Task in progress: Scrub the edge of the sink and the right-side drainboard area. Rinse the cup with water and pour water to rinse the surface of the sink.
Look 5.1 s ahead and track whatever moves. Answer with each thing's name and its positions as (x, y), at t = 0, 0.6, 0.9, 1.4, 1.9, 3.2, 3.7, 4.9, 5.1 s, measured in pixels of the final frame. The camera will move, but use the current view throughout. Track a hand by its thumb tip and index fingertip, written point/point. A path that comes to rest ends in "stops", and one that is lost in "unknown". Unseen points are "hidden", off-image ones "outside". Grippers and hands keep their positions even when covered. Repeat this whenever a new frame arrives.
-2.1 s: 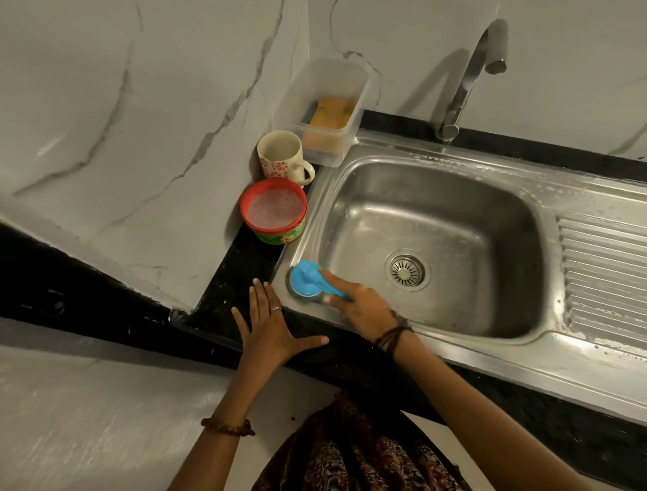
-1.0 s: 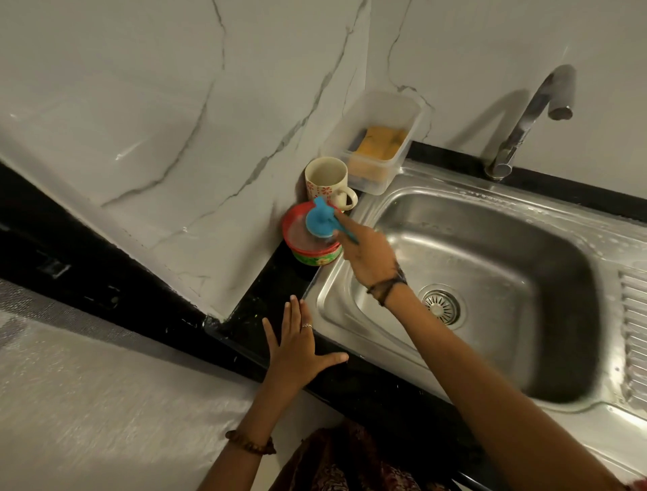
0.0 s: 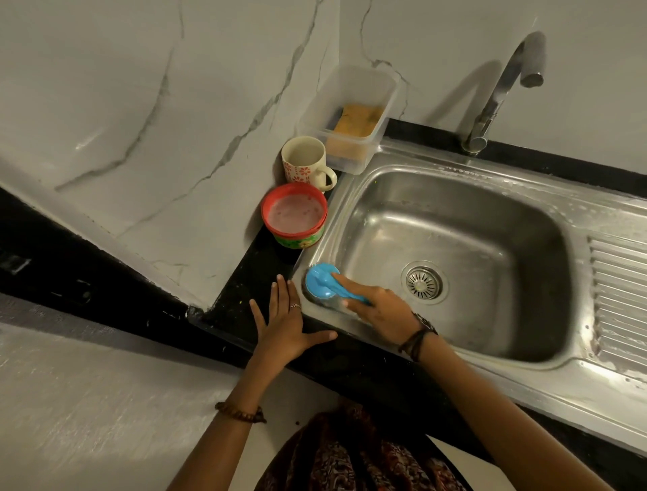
blue dish brush: (327, 282) (342, 238) (352, 224) (360, 208) (390, 189) (310, 247) (264, 264) hidden hidden
cream mug with red flower pattern: (305, 164) (305, 164) (305, 164) (305, 164) (305, 164) (305, 164) (305, 164) (486, 186) (503, 177)
left hand: (337, 330)/(288, 276) (336, 299)/(299, 262) (333, 278)/(324, 245) (327, 292)/(327, 262) (339, 230)/(342, 214) (254, 309)/(257, 297) (227, 322)/(231, 307) (489, 125)/(476, 116) (502, 124)/(476, 126)
right hand: (342, 299)/(332, 271) (347, 251)/(349, 227) (357, 235)/(360, 214) (358, 210)/(366, 196) (392, 191)/(388, 191) (309, 264)/(309, 296) (251, 275)/(262, 276) (501, 185)/(497, 202) (517, 176)/(512, 193)

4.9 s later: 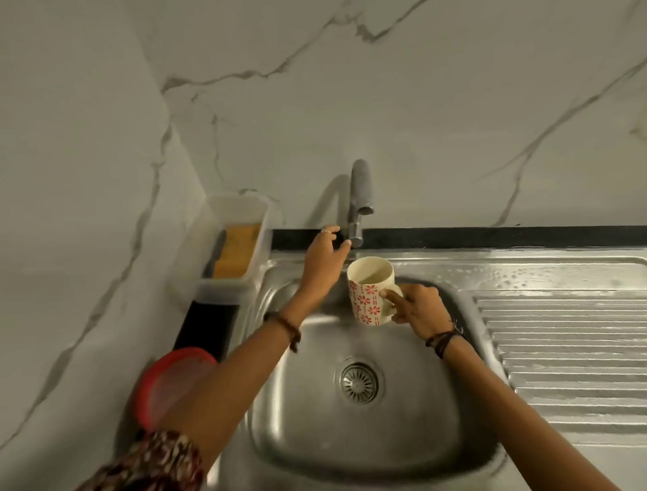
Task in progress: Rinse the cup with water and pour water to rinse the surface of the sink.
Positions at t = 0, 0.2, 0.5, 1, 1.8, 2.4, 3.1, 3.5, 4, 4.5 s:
cream mug with red flower pattern: (371, 291) (383, 276) (371, 276) (367, 279) (357, 308) (335, 287) (386, 275) (372, 279) (364, 282) (369, 287)
left hand: (352, 239)/(340, 229) (367, 224)/(349, 226) (348, 232)/(354, 238) (345, 239)/(348, 246) (306, 318)/(290, 299) (290, 302)/(271, 275) (351, 290)/(355, 261) (362, 221)/(347, 221) (352, 231)/(350, 233) (356, 231)/(355, 230)
right hand: (382, 290)/(386, 301) (393, 276)/(396, 287) (384, 277)/(383, 282) (380, 283)/(382, 287) (337, 288)/(349, 287) (320, 264)/(334, 266) (372, 249)/(385, 250) (377, 273)/(388, 282) (374, 282)/(381, 297) (378, 283)/(383, 294)

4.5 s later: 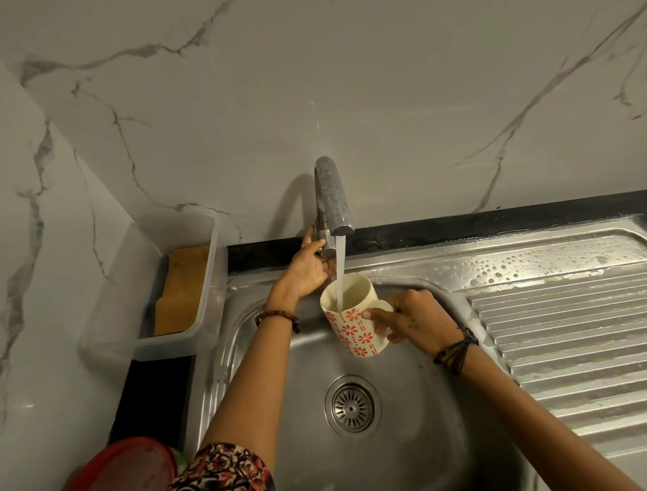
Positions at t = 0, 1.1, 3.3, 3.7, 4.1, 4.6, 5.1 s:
cream mug with red flower pattern: (355, 315) (457, 277) (348, 297) (352, 296) (439, 301) (577, 263) (626, 238)
left hand: (328, 239)/(326, 236) (369, 275)/(328, 266) unknown
right hand: (365, 310)/(372, 320) (436, 248)/(452, 245) (368, 305)/(365, 311) (370, 297)/(370, 307) (440, 280)/(449, 289) (553, 237)/(561, 234) (602, 216)/(603, 207)

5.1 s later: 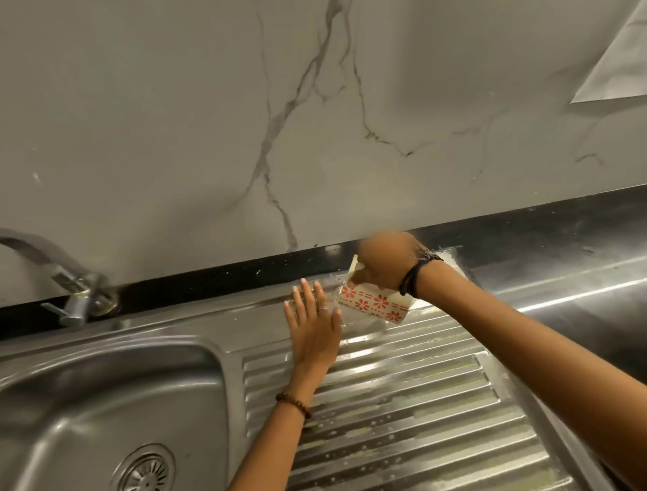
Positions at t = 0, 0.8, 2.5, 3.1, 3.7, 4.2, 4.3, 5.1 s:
cream mug with red flower pattern: (377, 294) (485, 289) outside outside (11, 384) (325, 350) (392, 340) (551, 342)
left hand: (340, 304)/(315, 280) (438, 302)/(434, 281) unknown
right hand: (348, 270)/(365, 256) (454, 269)/(466, 254) (5, 398)/(36, 398) (6, 397)/(40, 399) (18, 379)/(55, 383) (331, 326)/(347, 344) (385, 313)/(401, 331) (533, 317)/(556, 331)

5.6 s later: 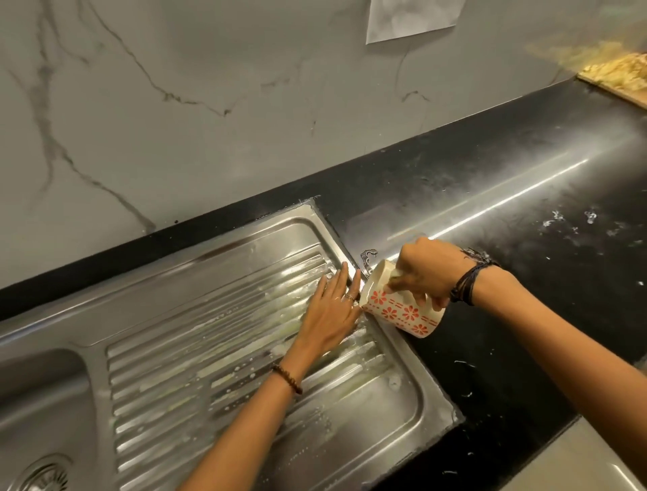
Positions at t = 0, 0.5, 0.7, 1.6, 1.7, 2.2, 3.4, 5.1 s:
cream mug with red flower pattern: (401, 302) (442, 368) (458, 401) outside outside outside outside outside
left hand: (366, 301)/(357, 266) (388, 350)/(394, 317) (408, 384)/(413, 348) (407, 458)/(419, 418) (393, 466)/(404, 422) outside/(314, 475) outside outside
right hand: (384, 286)/(412, 295) (422, 345)/(455, 355) (434, 375)/(470, 391) (444, 450)/(482, 484) (435, 461)/outside outside outside outside

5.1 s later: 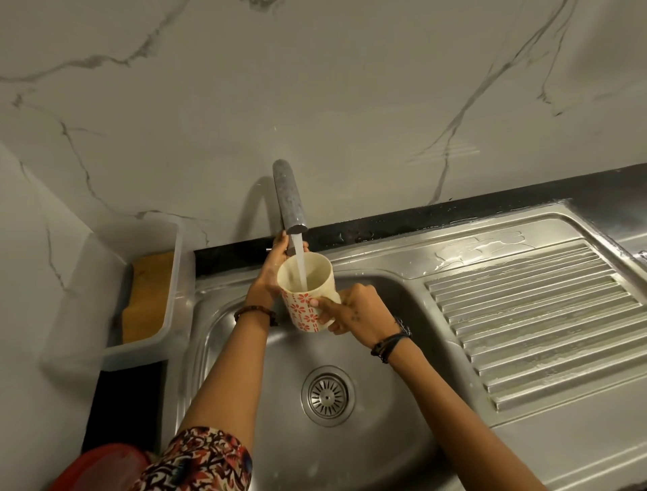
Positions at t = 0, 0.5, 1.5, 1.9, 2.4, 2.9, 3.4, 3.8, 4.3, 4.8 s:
cream mug with red flower pattern: (308, 293) (310, 293) (306, 290) (307, 291) (305, 291) (415, 325) (578, 375) outside outside outside
left hand: (288, 238)/(307, 253) (289, 235)/(302, 251) (282, 248)/(302, 262) (282, 246)/(303, 260) (287, 256)/(298, 265) (304, 237)/(305, 248) (399, 292)/(372, 265) outside outside outside/(624, 339)

